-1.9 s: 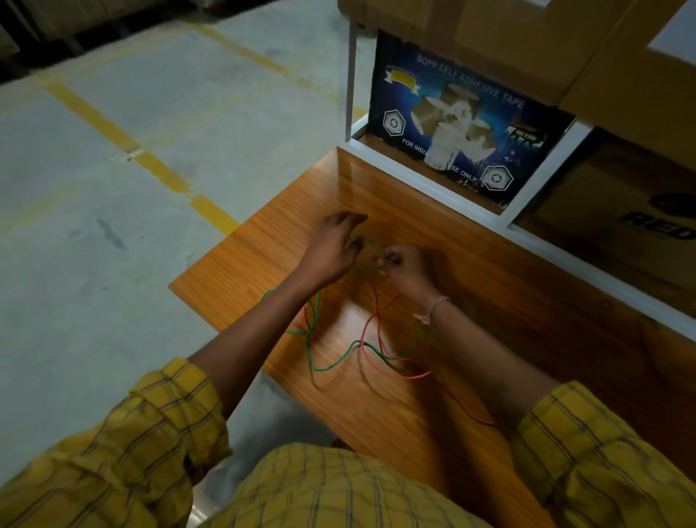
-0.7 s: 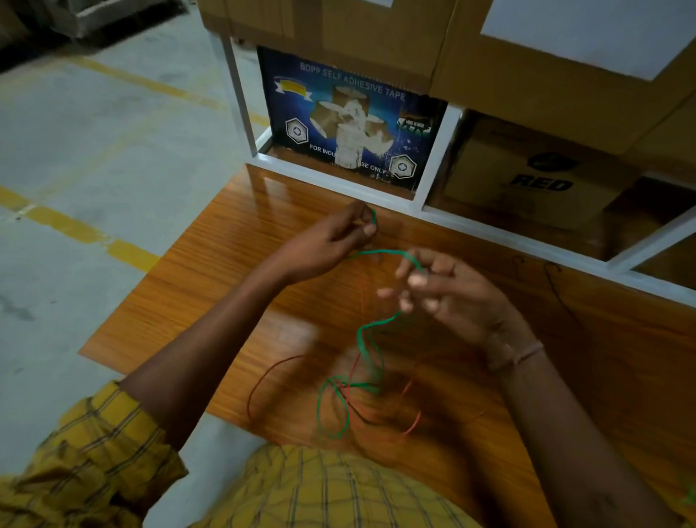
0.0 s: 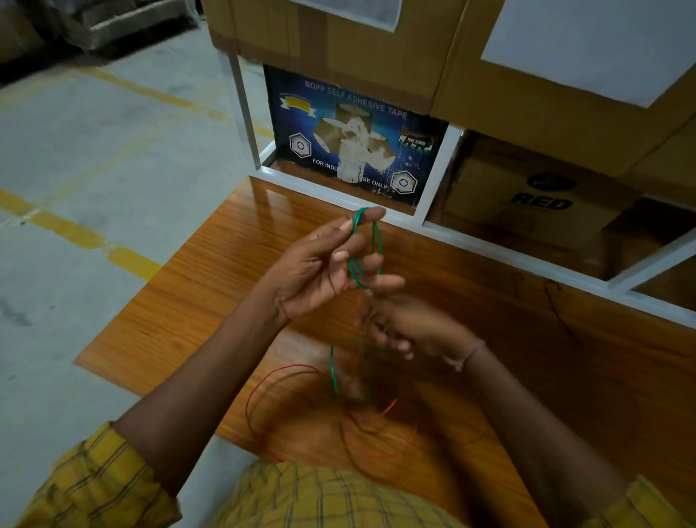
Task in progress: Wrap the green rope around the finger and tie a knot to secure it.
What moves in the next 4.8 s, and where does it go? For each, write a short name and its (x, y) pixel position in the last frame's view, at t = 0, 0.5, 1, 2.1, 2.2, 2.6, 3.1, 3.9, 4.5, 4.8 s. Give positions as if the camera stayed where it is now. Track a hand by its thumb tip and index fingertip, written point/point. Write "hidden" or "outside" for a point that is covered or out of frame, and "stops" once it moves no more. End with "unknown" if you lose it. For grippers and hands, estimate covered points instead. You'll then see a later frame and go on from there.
green rope: (363, 256) (367, 290) (369, 309) (394, 322) (386, 298) (374, 291) (399, 303) (367, 273) (398, 286) (382, 273)
left hand: (356, 230)/(387, 220) (355, 264)/(368, 254) (362, 291)/(405, 287) (389, 319)/(429, 316) (375, 294)/(416, 283) (367, 266)/(380, 255) (395, 304)/(418, 297) (374, 263)/(377, 244) (397, 300)/(406, 299) (392, 292)/(388, 282)
right hand: (366, 297)/(361, 323) (383, 316)/(384, 325) (398, 263)/(392, 273) (415, 283)/(412, 298) (401, 303)/(402, 320) (386, 347)/(388, 379) (457, 286)/(445, 295) (401, 389)/(380, 374) (457, 266)/(436, 272) (462, 260)/(428, 270)

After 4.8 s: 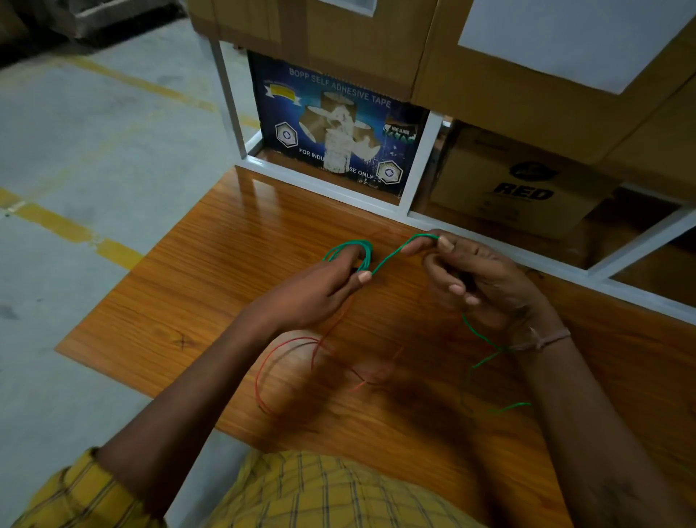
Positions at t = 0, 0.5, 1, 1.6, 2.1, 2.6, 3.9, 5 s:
green rope: (359, 257) (379, 261) (376, 270) (454, 319) (477, 331) (492, 354) (483, 324) (482, 316)
left hand: (369, 275)/(366, 267) (369, 253)/(399, 250) (398, 272)/(399, 267) (443, 282)/(495, 307) (475, 305)/(483, 297) (501, 314)/(538, 361) (439, 274)/(520, 314) (447, 275)/(519, 301)
right hand: (435, 243)/(402, 253) (389, 292)/(386, 312) (426, 327)/(418, 332) (460, 322)/(458, 346) (530, 392)/(518, 400) (521, 291)/(523, 304) (487, 332)/(484, 356) (492, 346)/(492, 369)

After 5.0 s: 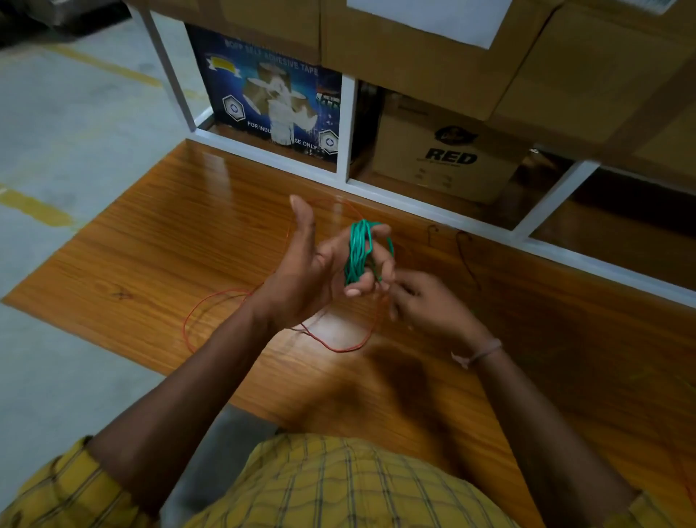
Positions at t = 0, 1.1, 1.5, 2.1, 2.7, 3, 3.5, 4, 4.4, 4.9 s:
green rope: (362, 250) (359, 248) (366, 276) (353, 253) (366, 286) (370, 277) (335, 251) (367, 278) (347, 248) (358, 290)
left hand: (302, 202)/(390, 235) (296, 196)/(386, 229) (358, 235)/(382, 282) (287, 202)/(379, 239) (351, 240)/(391, 291) (313, 213)/(403, 273) (299, 209)/(343, 223) (311, 217)/(399, 275) (280, 201)/(368, 230) (351, 254)/(375, 306)
right hand: (385, 284)/(382, 303) (374, 305)/(371, 322) (399, 295)/(392, 304) (372, 311)/(375, 328) (412, 244)/(412, 253) (388, 261)/(388, 270) (368, 324)/(366, 328) (395, 235)/(398, 247) (357, 315)/(343, 317) (403, 240)/(400, 247)

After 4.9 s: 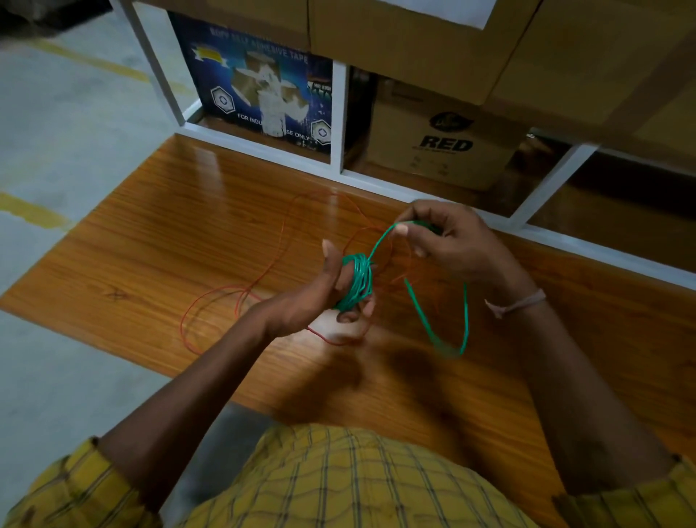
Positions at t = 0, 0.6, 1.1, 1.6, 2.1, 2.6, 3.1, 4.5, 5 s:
green rope: (356, 282) (341, 221) (353, 268) (334, 230) (353, 239) (343, 235) (346, 211) (356, 260) (364, 256)
left hand: (347, 246)/(373, 298) (276, 178)/(366, 205) (338, 229)/(378, 280) (278, 192)/(355, 209) (328, 203)/(352, 228) (328, 201)/(344, 226) (328, 188)/(354, 200) (352, 210)/(353, 241) (356, 220)/(352, 237)
right hand: (400, 230)/(398, 238) (359, 325)/(357, 329) (398, 236)/(396, 241) (367, 284)/(360, 278) (413, 251)/(403, 253) (405, 240)/(378, 256) (369, 264)/(361, 275) (381, 242)/(365, 241) (391, 245)/(375, 250)

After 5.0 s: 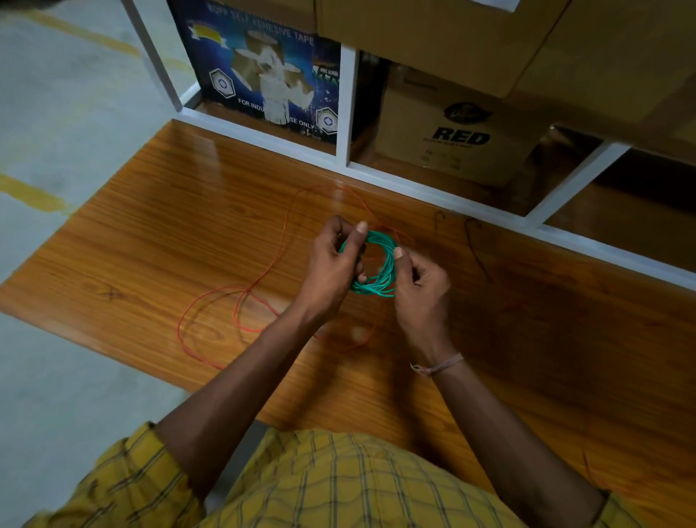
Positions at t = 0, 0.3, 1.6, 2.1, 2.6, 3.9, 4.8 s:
green rope: (371, 263) (368, 264) (374, 261) (365, 272) (371, 281) (372, 277) (363, 285)
short black twist tie: (437, 221) (437, 221) (398, 240) (381, 262) (378, 265) (387, 245) (372, 249)
left hand: (363, 225)/(358, 243) (362, 226)/(355, 241) (364, 221)/(361, 237) (364, 227)/(361, 242) (371, 234)/(368, 250) (373, 235)/(382, 237) (358, 244)/(366, 245)
right hand: (400, 252)/(383, 257) (408, 238)/(392, 244) (413, 237)/(406, 231) (386, 270)/(387, 256) (386, 272)/(385, 264) (397, 251)/(408, 236) (384, 244)/(413, 221)

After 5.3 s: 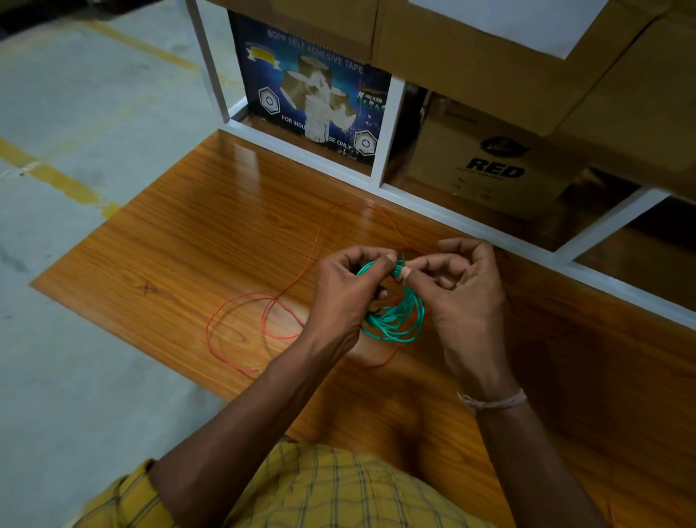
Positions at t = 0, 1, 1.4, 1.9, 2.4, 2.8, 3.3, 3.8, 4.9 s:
green rope: (393, 304) (409, 307) (413, 310) (421, 320) (423, 328) (422, 337) (412, 339) (397, 343) (410, 339)
short black twist tie: (399, 265) (417, 272) (422, 274) (433, 284) (441, 288) (443, 301) (440, 305) (433, 317) (429, 312)
left hand: (388, 260)/(391, 260) (405, 262)/(411, 265) (409, 264)/(416, 266) (421, 273)/(427, 274) (428, 284)/(434, 283) (434, 295)/(440, 297) (426, 300)/(431, 301) (424, 320)/(421, 317) (420, 311)/(419, 311)
right hand: (405, 269)/(441, 245) (427, 276)/(462, 253) (433, 279)/(468, 257) (445, 286)/(483, 270) (454, 289)/(491, 274) (454, 300)/(462, 276) (452, 303)/(453, 302) (439, 314)/(439, 312) (438, 298)/(445, 296)

